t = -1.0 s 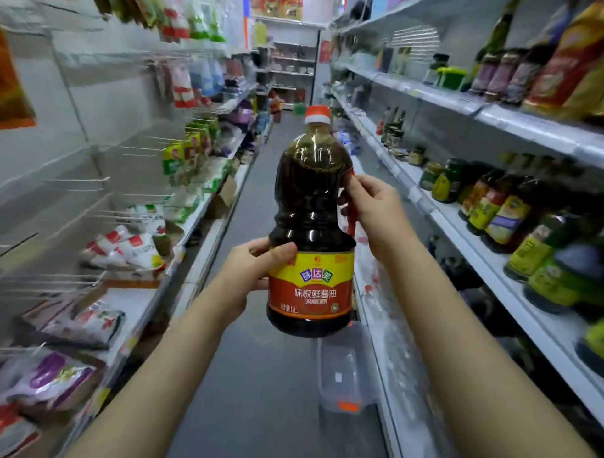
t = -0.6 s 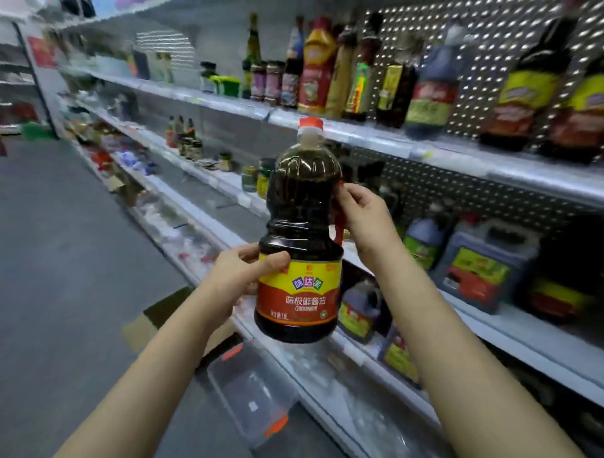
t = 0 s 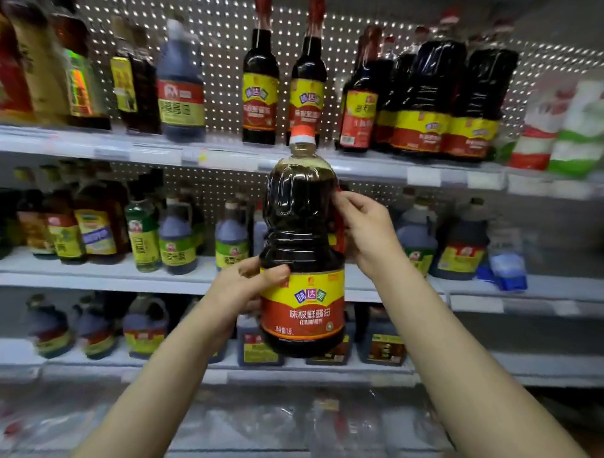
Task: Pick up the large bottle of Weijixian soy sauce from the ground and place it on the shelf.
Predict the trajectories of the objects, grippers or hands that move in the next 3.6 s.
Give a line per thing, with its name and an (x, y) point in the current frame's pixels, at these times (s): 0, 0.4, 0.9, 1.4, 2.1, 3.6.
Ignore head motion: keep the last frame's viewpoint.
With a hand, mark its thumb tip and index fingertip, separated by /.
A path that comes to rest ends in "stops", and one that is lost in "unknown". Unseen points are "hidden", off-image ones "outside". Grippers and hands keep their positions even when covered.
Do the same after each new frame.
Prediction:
large soy sauce bottle with red cap and yellow-red label: (302, 250) (367, 278) (369, 268) (349, 237) (345, 235) (341, 237)
left hand: (290, 276)/(292, 268) (369, 294)/(357, 288) (367, 269)/(361, 277) (349, 245)/(342, 235) (339, 251)/(335, 233) (333, 271)/(324, 245)
right hand: (329, 193)/(321, 200) (382, 235)/(375, 235) (379, 233)/(374, 236) (368, 207)/(363, 202) (363, 214)/(360, 209) (346, 268)/(354, 246)

